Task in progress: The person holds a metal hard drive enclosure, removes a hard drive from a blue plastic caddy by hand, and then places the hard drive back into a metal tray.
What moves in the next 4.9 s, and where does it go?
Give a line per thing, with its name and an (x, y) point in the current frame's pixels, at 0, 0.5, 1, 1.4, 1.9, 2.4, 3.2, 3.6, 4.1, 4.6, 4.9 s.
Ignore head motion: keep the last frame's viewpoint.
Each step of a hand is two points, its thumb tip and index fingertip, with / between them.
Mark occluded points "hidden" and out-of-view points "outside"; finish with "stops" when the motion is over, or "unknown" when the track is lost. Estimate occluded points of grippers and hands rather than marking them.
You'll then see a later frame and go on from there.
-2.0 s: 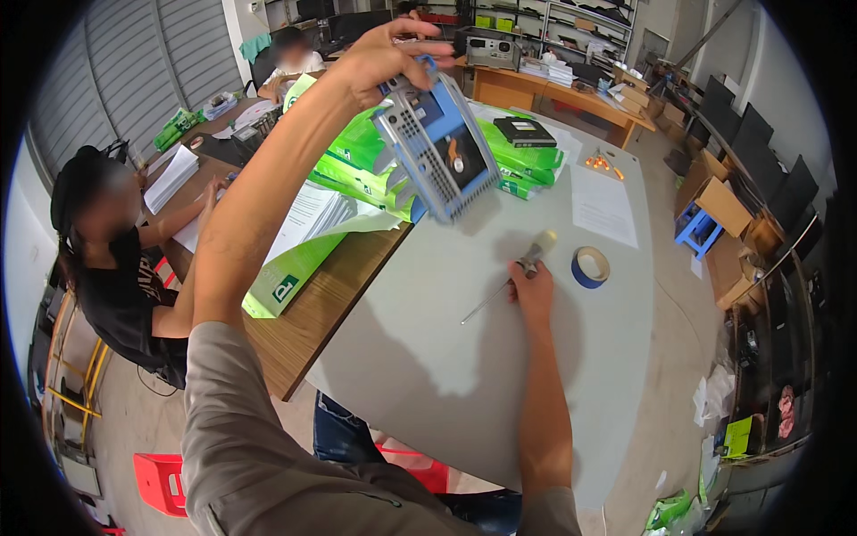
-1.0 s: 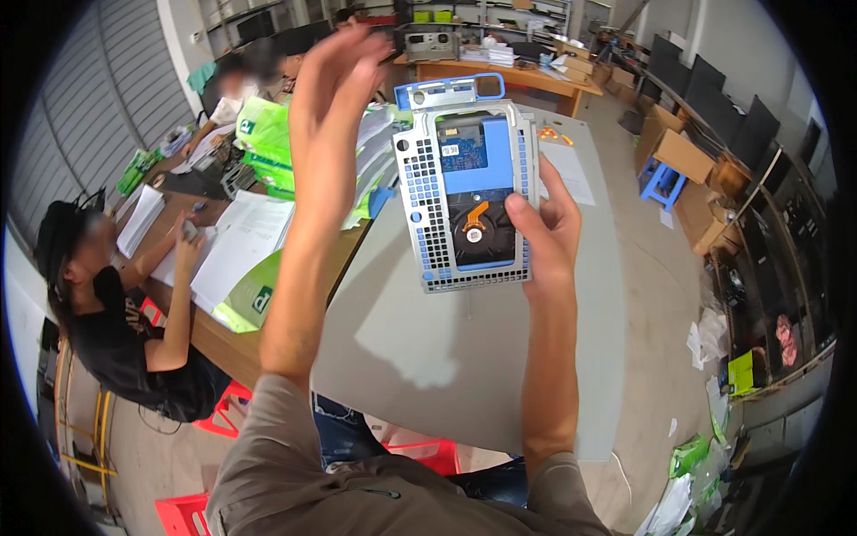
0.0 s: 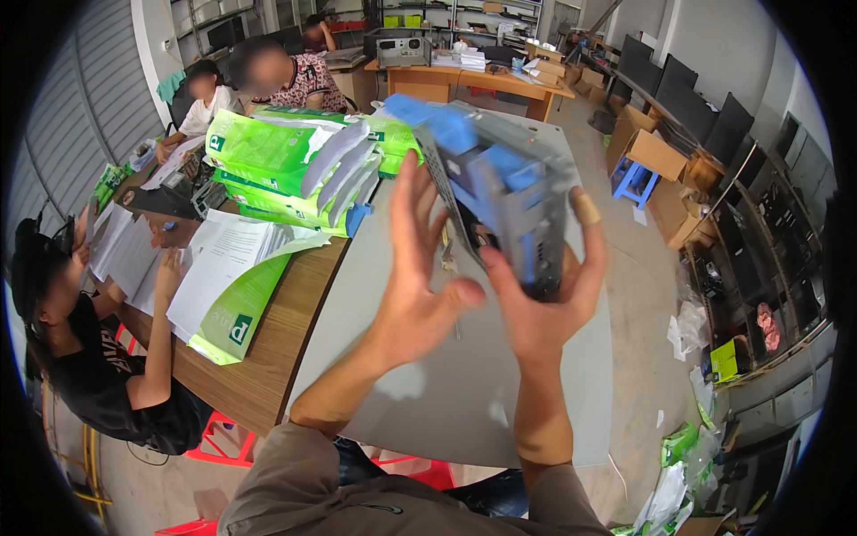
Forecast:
gray metal drive cage with blue handle: (498, 194) (393, 210) (390, 223) (386, 219) (379, 220) (386, 216) (405, 233) (405, 238) (397, 235) (370, 215) (445, 185)
Toshiba hard drive in blue plastic caddy: (493, 198) (410, 204) (403, 226) (397, 225) (390, 225) (395, 210) (399, 211) (398, 213) (383, 211) (378, 201) (446, 188)
left hand: (479, 272)/(404, 161) (275, 216)/(375, 152) (269, 208)/(360, 155) (268, 200)/(355, 151) (268, 192)/(348, 147) (282, 183)/(363, 146) (317, 201)/(398, 181) (314, 206)/(395, 182) (311, 205)/(380, 177) (297, 186)/(381, 163) (416, 208)/(368, 165)
right hand: (496, 248)/(578, 193) (427, 338)/(445, 237) (478, 273)/(530, 192) (465, 267)/(518, 192) (464, 266)/(515, 191) (486, 255)/(526, 186) (465, 256)/(512, 191) (463, 262)/(526, 197) (457, 262)/(525, 193) (413, 303)/(507, 187) (563, 249)/(550, 183)

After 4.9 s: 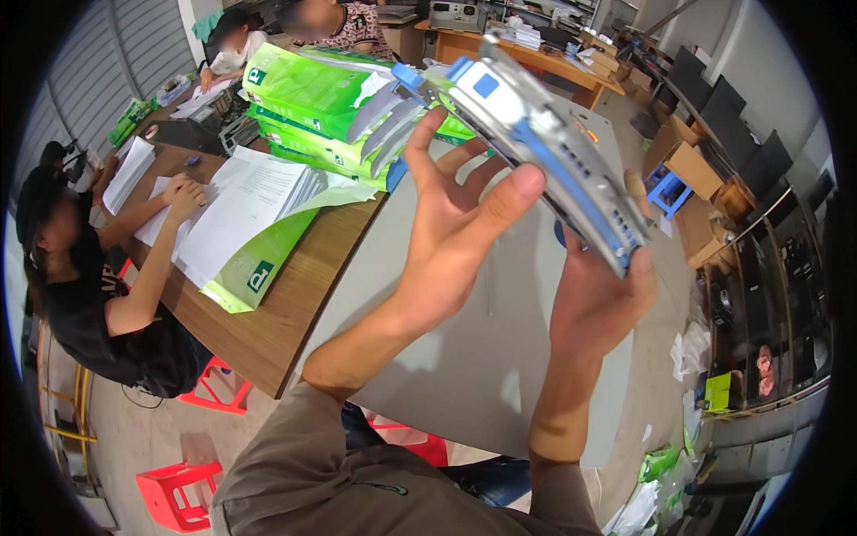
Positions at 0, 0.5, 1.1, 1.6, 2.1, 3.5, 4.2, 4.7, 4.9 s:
gray metal drive cage with blue handle: (542, 154) (567, 181) (572, 188) (609, 222) (650, 266) (650, 274) (663, 284) stops
Toshiba hard drive in blue plastic caddy: (542, 158) (568, 193) (580, 173) (598, 221) (649, 258) (645, 261) (656, 270) stops
left hand: (526, 173)/(448, 115) (512, 179)/(458, 130) (448, 180)/(510, 145) (586, 300)/(540, 190) (599, 296)/(598, 278) (619, 330)/(573, 218) (614, 339)/(583, 221) (612, 325)/(584, 217) (611, 320)/(586, 218)
right hand: (658, 251)/(632, 177) (686, 262)/(659, 181) (711, 292)/(690, 193) (673, 250)/(636, 200) (698, 268)/(668, 222) (715, 272)/(692, 242) (739, 301)/(720, 258) (734, 302)/(715, 255) (733, 302)/(712, 254)

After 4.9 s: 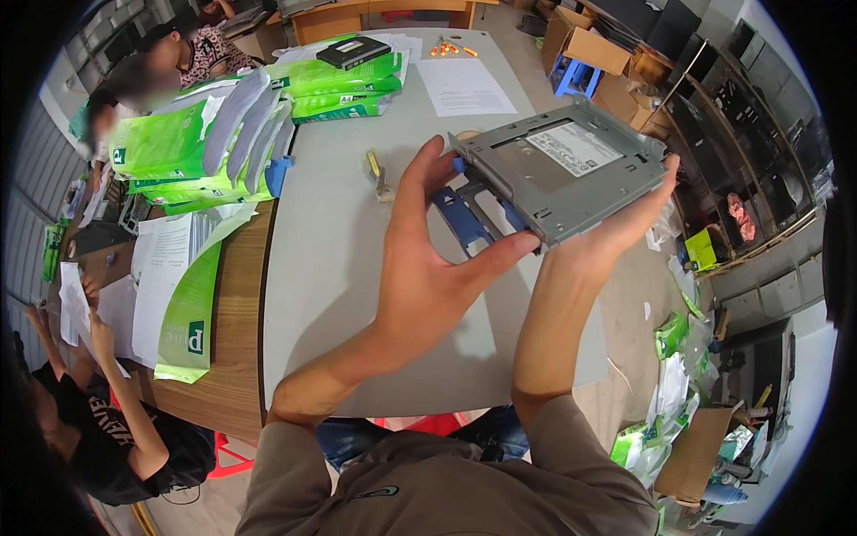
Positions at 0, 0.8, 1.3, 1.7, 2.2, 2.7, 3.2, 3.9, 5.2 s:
gray metal drive cage with blue handle: (560, 174) (588, 163) (600, 172) (630, 174) (633, 176) (388, 246) (370, 265) (351, 262) (351, 262)
Toshiba hard drive in blue plastic caddy: (553, 161) (550, 179) (541, 192) (538, 211) (418, 142) (344, 102) (352, 93) (394, 104) (461, 153)
left hand: (519, 243)/(441, 139) (524, 267)/(432, 136) (477, 192)/(464, 168) (489, 205)/(485, 188) (320, 140)/(334, 120) (232, 126)/(270, 114) (241, 118)/(277, 104) (382, 155)/(341, 110) (490, 229)/(446, 133)
right hand: (677, 167)/(629, 120) (681, 167)/(642, 124) (696, 174)/(648, 119) (716, 193)/(683, 133) (712, 184)/(681, 141) (393, 153)/(357, 168) (379, 183)/(366, 184) (518, 101)/(464, 79) (515, 117)/(481, 73)

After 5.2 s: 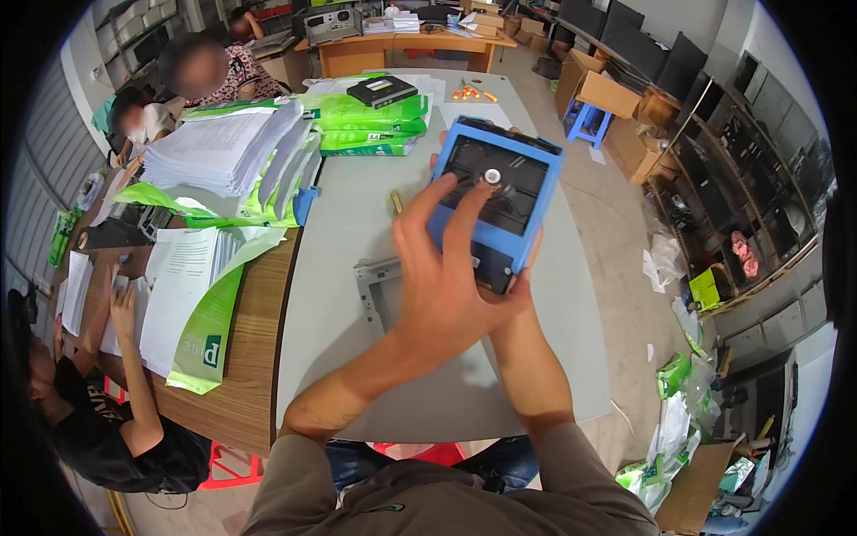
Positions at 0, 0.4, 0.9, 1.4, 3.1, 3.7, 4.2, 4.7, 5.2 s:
Toshiba hard drive in blue plastic caddy: (493, 204) (502, 211) (532, 219) (559, 225) (573, 242) (582, 253) (585, 260) (522, 268) (517, 270)
left hand: (513, 272)/(486, 188) (517, 281)/(518, 225) (528, 303)/(527, 272) (542, 319)/(530, 285) (549, 333)/(564, 262) (556, 361)/(564, 267) (567, 363)/(576, 276) (436, 379)/(517, 275) (441, 361)/(508, 291)
right hand: (540, 172)/(512, 129) (582, 181)/(543, 124) (624, 208)/(586, 131) (653, 238)/(631, 150) (659, 215)/(619, 168) (673, 231)/(649, 174) (679, 240)/(653, 174) (617, 229)/(574, 166) (613, 233)/(571, 168)

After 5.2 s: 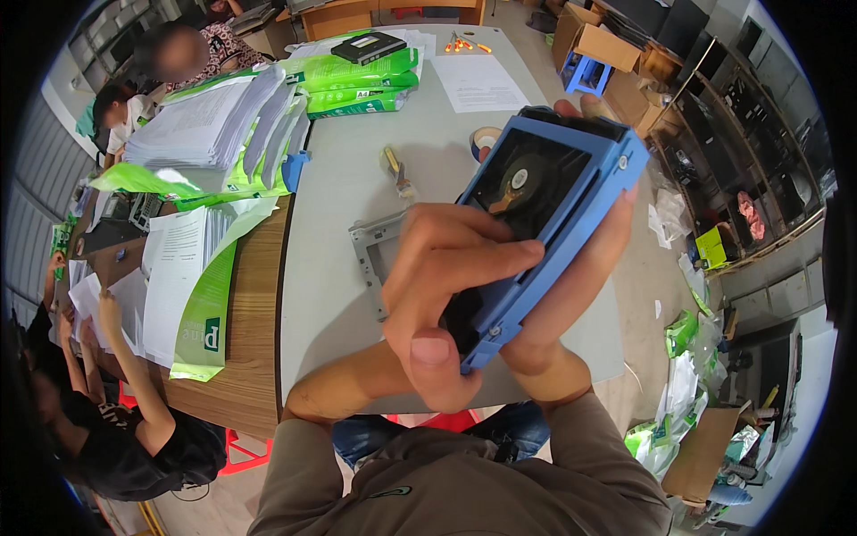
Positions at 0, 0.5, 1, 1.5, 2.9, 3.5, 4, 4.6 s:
Toshiba hard drive in blue plastic caddy: (529, 221) (585, 204) (592, 215) (581, 218) (562, 209) (574, 211) (577, 211) (599, 204)
left hand: (441, 339)/(519, 247) (550, 322)/(568, 219) (534, 327)/(572, 235) (535, 335)/(584, 260) (532, 338)/(584, 273) (560, 323)/(586, 276) (548, 323)/(586, 236) (570, 338)/(556, 182)
right hand: (637, 178)/(582, 106) (674, 180)/(624, 118) (696, 200)/(651, 115) (702, 206)/(667, 117) (692, 196)/(653, 104) (694, 205)/(654, 111) (668, 180)/(621, 107) (687, 177)/(638, 104)

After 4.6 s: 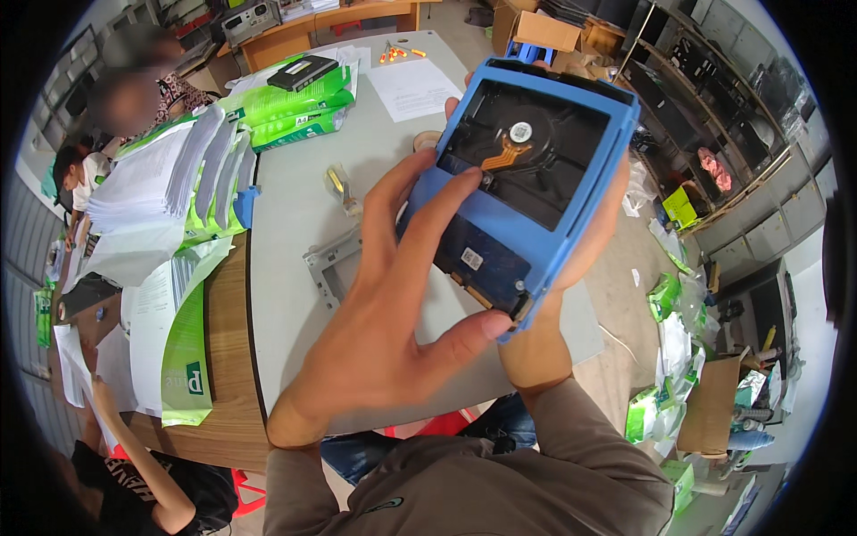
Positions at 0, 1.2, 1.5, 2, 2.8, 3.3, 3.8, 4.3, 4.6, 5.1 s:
Toshiba hard drive in blue plastic caddy: (516, 192) (380, 147) (371, 143) (386, 134) (385, 131) (391, 124) (388, 140) (401, 149) (404, 148) (413, 141)
left hand: (505, 334)/(464, 180) (297, 189)/(347, 147) (282, 184)/(335, 142) (346, 214)/(304, 125) (322, 240)/(285, 119) (318, 246)/(290, 112) (309, 297)/(265, 132) (315, 313)/(259, 134) (316, 307)/(277, 138) (346, 304)/(283, 121)
right hand: (614, 142)/(549, 79) (489, 144)/(481, 86) (484, 153)/(484, 79) (502, 126)/(509, 78) (519, 134)/(536, 68) (550, 151)/(565, 67) (611, 192)/(623, 84) (639, 229)/(657, 102) (634, 222)/(657, 101) (603, 190)/(621, 82)

